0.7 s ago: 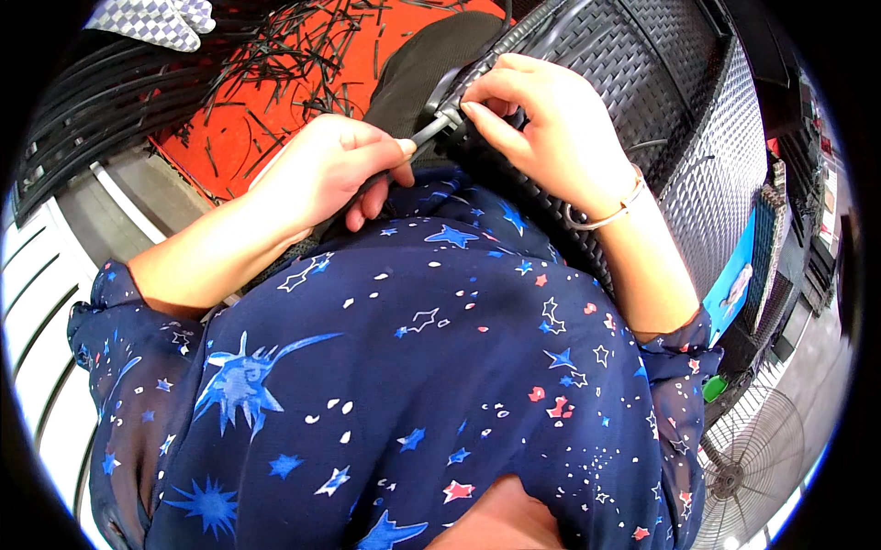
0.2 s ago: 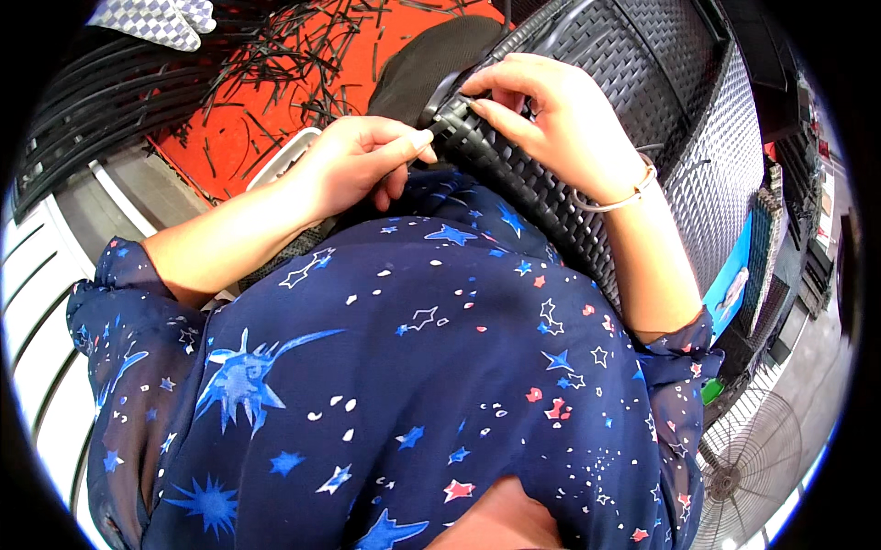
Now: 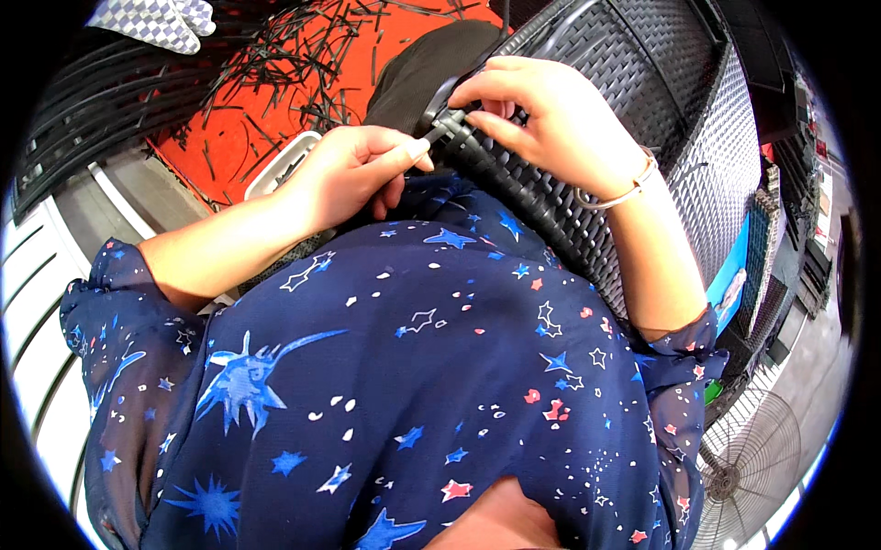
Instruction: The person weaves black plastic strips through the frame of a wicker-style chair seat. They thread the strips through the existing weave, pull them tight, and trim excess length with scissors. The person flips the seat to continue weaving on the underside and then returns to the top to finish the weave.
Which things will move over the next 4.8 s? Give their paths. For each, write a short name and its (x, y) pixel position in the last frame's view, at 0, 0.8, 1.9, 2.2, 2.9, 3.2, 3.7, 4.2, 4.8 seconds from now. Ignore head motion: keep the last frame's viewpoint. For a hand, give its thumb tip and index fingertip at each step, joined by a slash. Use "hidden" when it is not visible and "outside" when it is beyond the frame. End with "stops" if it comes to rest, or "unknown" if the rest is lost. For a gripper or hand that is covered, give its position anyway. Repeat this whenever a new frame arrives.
black plastic weaving strip: (435, 135) (447, 130) (458, 128) (493, 81) (519, 52) (493, 92) (475, 84) (482, 88) (472, 102)
black wicker chair seat: (640, 131) (639, 129) (637, 139) (625, 157) (625, 157) (625, 157) (631, 161) (628, 150) (629, 153)
left hand: (419, 146)/(422, 173) (441, 152)/(438, 166) (458, 146)/(443, 179) (447, 155)/(442, 190) (492, 77)/(491, 88) (466, 96)/(448, 117) (452, 101)/(428, 119) (461, 98)/(437, 107) (439, 123)/(411, 134)
right hand: (479, 119)/(470, 103) (483, 122)/(477, 103) (487, 115)/(496, 105) (551, 45)/(559, 38) (550, 18)/(547, 25) (522, 58)/(518, 51) (514, 63)/(509, 58) (513, 67)/(533, 66) (529, 83)/(551, 87)

